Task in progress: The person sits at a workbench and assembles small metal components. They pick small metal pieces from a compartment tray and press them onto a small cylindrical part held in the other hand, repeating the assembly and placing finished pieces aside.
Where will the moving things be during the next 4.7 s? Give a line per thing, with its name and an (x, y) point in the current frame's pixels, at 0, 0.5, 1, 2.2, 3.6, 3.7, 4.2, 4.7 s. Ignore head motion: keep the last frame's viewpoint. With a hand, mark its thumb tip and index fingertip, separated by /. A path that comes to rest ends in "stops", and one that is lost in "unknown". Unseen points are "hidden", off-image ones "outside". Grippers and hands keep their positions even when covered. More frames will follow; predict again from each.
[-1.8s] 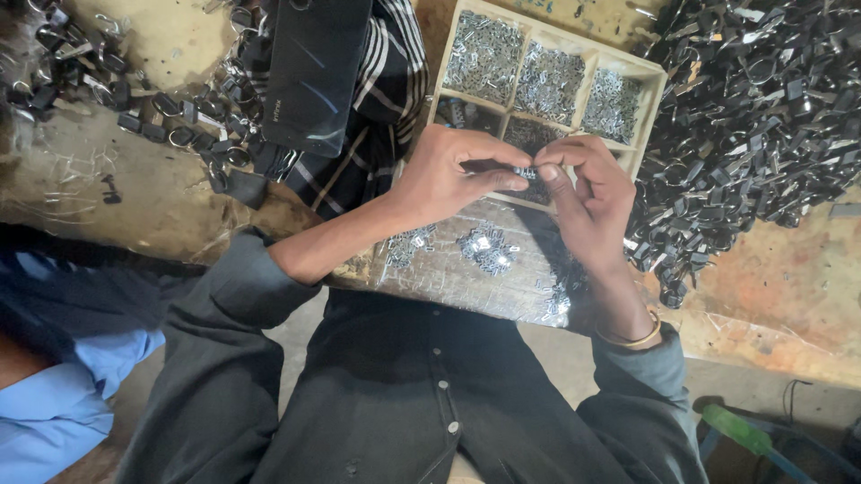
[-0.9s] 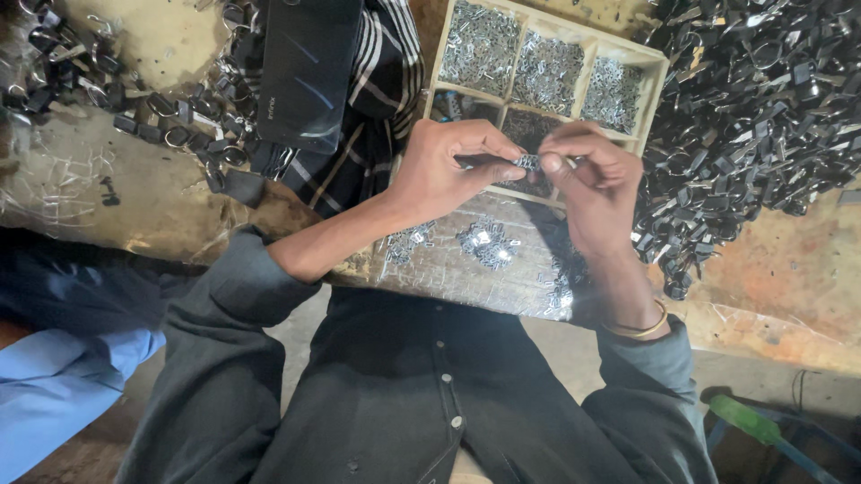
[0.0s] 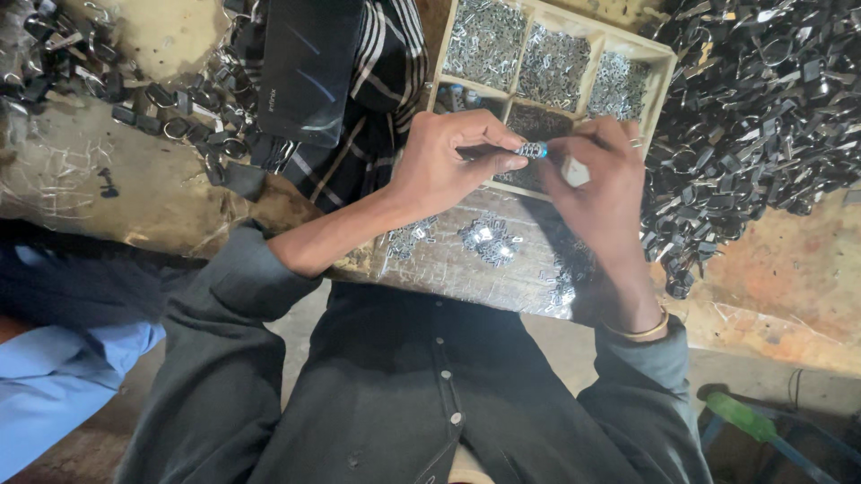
small metal lock cylinder with blue end: (533, 149) (533, 151) (531, 151) (408, 256) (448, 310) (447, 308) (453, 311) (458, 314)
left hand: (518, 161)/(516, 145) (520, 162)/(520, 145) (518, 164)/(518, 147) (397, 267)/(392, 251) (436, 322)/(436, 306) (437, 323)/(436, 307) (443, 326)/(442, 310) (443, 324)/(445, 314)
right hand: (544, 164)/(553, 150) (552, 147)/(552, 138) (573, 136)/(569, 117) (418, 318)/(428, 293) (469, 318)/(484, 291) (462, 323)/(486, 292) (477, 333)/(478, 328) (466, 330)/(480, 323)

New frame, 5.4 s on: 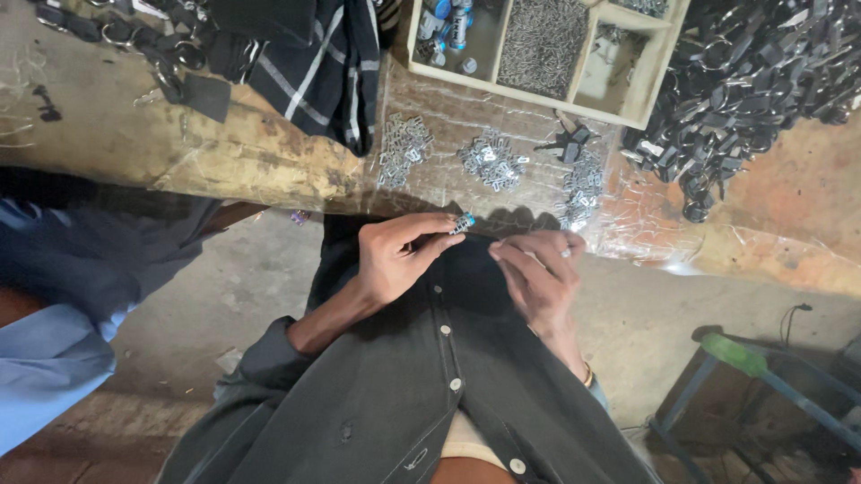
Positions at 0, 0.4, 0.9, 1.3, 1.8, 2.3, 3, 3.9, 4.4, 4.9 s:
small metal lock cylinder with blue end: (463, 223) (464, 223) (403, 205) (436, 216) (459, 218) (472, 231) (461, 220) (463, 221) (451, 214) (451, 211)
left hand: (455, 238)/(449, 222) (447, 241)/(450, 225) (396, 223)/(388, 209) (426, 230)/(420, 213) (452, 235)/(446, 218) (451, 250)/(457, 240) (455, 234)/(447, 219) (442, 239)/(450, 225) (442, 229)/(435, 213) (445, 228)/(437, 212)
right hand: (492, 251)/(497, 246) (469, 236)/(480, 227) (422, 212)/(429, 172) (467, 235)/(473, 222) (476, 230)/(479, 222) (475, 246)/(488, 235) (495, 253)/(501, 248) (462, 243)/(474, 226) (481, 236)/(486, 231) (468, 228)/(473, 222)

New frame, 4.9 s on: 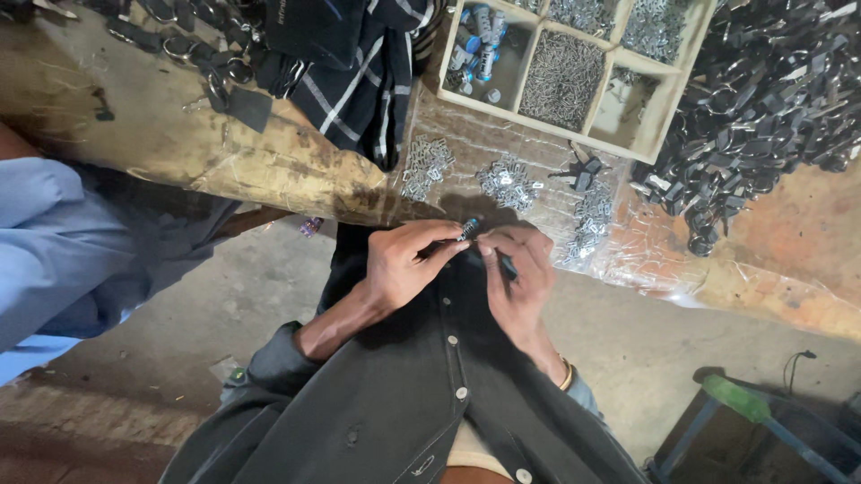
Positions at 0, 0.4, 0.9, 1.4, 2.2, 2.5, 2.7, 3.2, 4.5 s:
small metal lock cylinder with blue end: (468, 229) (472, 228) (486, 258) (486, 242) hidden hidden hidden hidden hidden
bunch of black-headed keys: (584, 171) (584, 171) (584, 171) (585, 236) hidden hidden hidden hidden hidden
left hand: (461, 245)/(455, 229) (455, 245)/(459, 232) (482, 268)/(488, 248) (483, 246)/(489, 231) (487, 285)/(486, 257) (487, 277)/(489, 249) (490, 258)/(492, 236) (477, 63)/(496, 39) (537, 60)/(523, 42)
right hand: (483, 246)/(490, 240) (470, 247)/(489, 229) (559, 203)/(577, 178) (575, 233)/(585, 219) (681, 151)/(715, 127) (673, 203)/(707, 180) (681, 201)/(703, 183) (720, 198)/(734, 193) (565, 234)/(600, 189)

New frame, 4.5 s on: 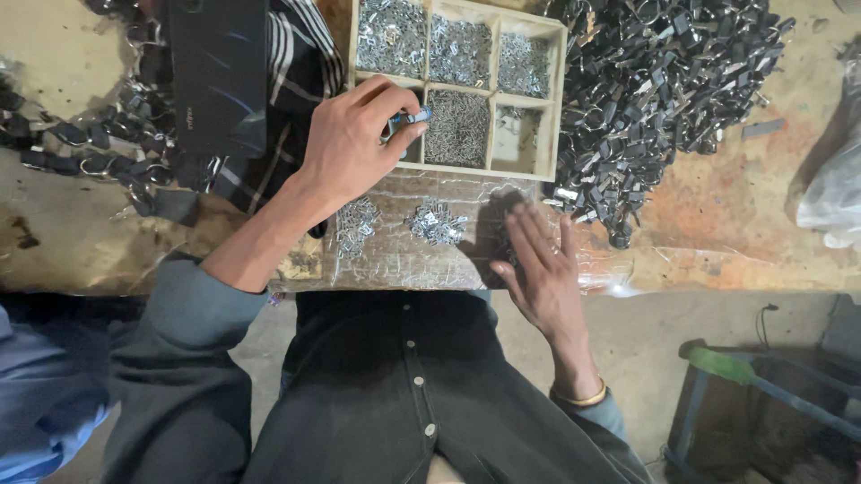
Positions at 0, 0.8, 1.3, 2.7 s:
small metal lock cylinder with blue end: (414, 117) (424, 119) (430, 120) (440, 104)
bunch of black-headed keys: hidden (661, 240) (523, 207) hidden
left hand: (425, 128)/(408, 116) (428, 130)/(414, 116) (432, 130)/(419, 115) (435, 121)/(434, 94)
right hand: (493, 263)/(512, 219) (646, 216)/(650, 218) (518, 218)/(536, 208) (466, 103)/(473, 93)

